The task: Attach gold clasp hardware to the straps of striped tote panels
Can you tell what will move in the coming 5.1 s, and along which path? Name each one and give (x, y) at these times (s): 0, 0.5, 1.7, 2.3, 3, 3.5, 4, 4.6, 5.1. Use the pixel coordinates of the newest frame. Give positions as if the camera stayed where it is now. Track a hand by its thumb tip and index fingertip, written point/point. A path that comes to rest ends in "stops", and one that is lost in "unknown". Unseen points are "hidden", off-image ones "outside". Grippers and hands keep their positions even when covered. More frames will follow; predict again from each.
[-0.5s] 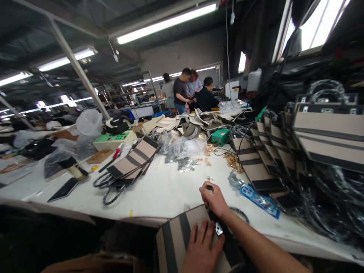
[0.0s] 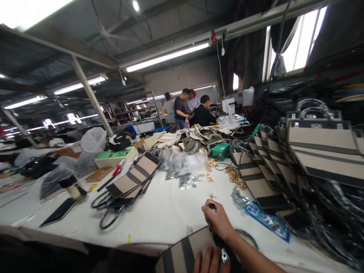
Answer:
striped beige and black tote panel: hidden hidden outside outside outside (192, 265) (195, 271) outside outside
metal hand pressing tool: (212, 207) (221, 211) (232, 235) (229, 236) (231, 236) (216, 237) (217, 237) (208, 236) (218, 242)
right hand: (202, 206)/(207, 216) (212, 206)/(216, 218) (230, 213)/(237, 227) (222, 220)/(232, 233) (232, 211)/(239, 224) (204, 233)/(213, 244) (204, 231)/(215, 242) (193, 237)/(206, 246) (205, 239)/(218, 251)

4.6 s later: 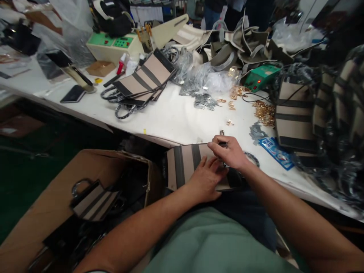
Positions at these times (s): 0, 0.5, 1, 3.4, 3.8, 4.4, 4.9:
striped beige and black tote panel: (198, 167) (199, 167) (201, 168) (236, 180) (259, 191) (255, 191) (263, 191)
metal hand pressing tool: (224, 147) (233, 153) (239, 153) (263, 172) (232, 154) (231, 141) (255, 153)
right hand: (208, 144)/(218, 152) (219, 148)/(228, 158) (232, 143)/(238, 155) (260, 183)/(252, 167) (231, 163)/(229, 159) (227, 148)/(227, 146) (261, 134)/(257, 148)

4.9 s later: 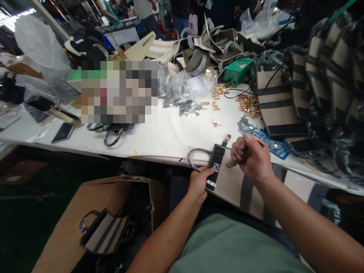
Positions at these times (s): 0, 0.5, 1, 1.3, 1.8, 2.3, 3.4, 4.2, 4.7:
striped beige and black tote panel: (262, 191) (258, 184) (260, 191) (259, 193) (259, 190) (262, 190) (260, 193) (258, 186) (259, 189)
metal hand pressing tool: (242, 155) (235, 162) (220, 149) (204, 154) (228, 159) (232, 157) (254, 154) stops
left hand: (217, 168)/(215, 171) (217, 169)/(214, 171) (218, 170)/(214, 171) (217, 170)/(213, 171) (217, 169)/(214, 172) (217, 170)/(214, 172) (219, 162)/(221, 150) stops
right hand: (240, 136)/(242, 150) (235, 151)/(234, 164) (206, 142)/(214, 155) (190, 154)/(203, 162) (218, 151)/(226, 163) (219, 152)/(227, 163) (224, 151)/(224, 151) (226, 160)/(223, 154) (227, 160)/(223, 155)

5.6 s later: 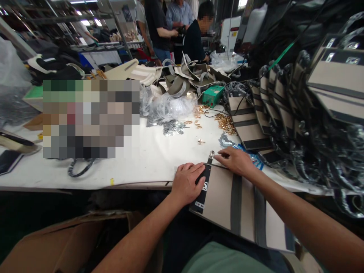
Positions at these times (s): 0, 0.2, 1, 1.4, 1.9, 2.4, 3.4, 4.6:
striped beige and black tote panel: (246, 206) (245, 205) (245, 207) (244, 210) (244, 209) (244, 211) (242, 211) (210, 178)
small silver backing plate: hidden (223, 145) (209, 164) (205, 166) (206, 167) (207, 168) (208, 170) (204, 168)
right hand: (217, 155)/(219, 153) (224, 148)/(224, 146) (213, 164)/(210, 165) (207, 167)/(203, 166) (209, 167)/(205, 168) (210, 169)/(207, 168) (210, 171)/(210, 171) (206, 171)/(206, 175)

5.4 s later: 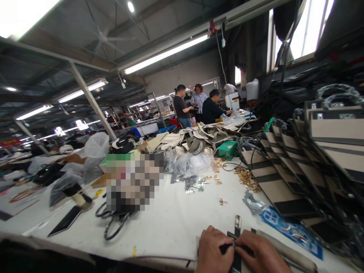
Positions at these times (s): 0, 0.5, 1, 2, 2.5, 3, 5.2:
striped beige and black tote panel: (250, 264) outside outside outside outside outside hidden
metal hand pressing tool: (284, 250) (284, 250) (284, 250) (271, 229) (244, 232) (232, 222) (219, 228)
small silver backing plate: (234, 243) (236, 245) (236, 239) (241, 246) (239, 245) (241, 247) hidden
left hand: (229, 250)/(237, 246) (231, 247)/(234, 241) (234, 247)/(234, 241) (237, 245)/(232, 243) stops
right hand: (238, 247)/(237, 253) (240, 248)/(235, 252) (242, 249)/(239, 248) (267, 231)/(262, 220) (241, 212)/(251, 228) (222, 212)/(233, 226) (211, 229)/(214, 236)

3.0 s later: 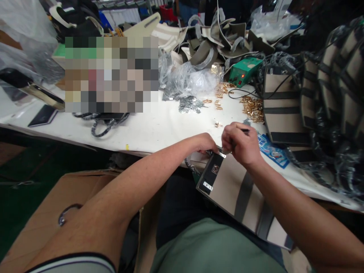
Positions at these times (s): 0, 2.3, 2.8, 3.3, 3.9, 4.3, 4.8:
striped beige and black tote panel: (253, 201) hidden (242, 164) (249, 200) (253, 199) (252, 198) (232, 174)
metal hand pressing tool: (238, 136) (215, 141) (211, 143) (229, 144) (243, 143) (242, 143) (236, 145)
right hand: (224, 127)/(231, 141) (203, 140)/(205, 146) (201, 143)/(205, 149) (214, 140)/(219, 150) (229, 134)/(233, 146) (226, 135)/(230, 148) (219, 137)/(225, 150)

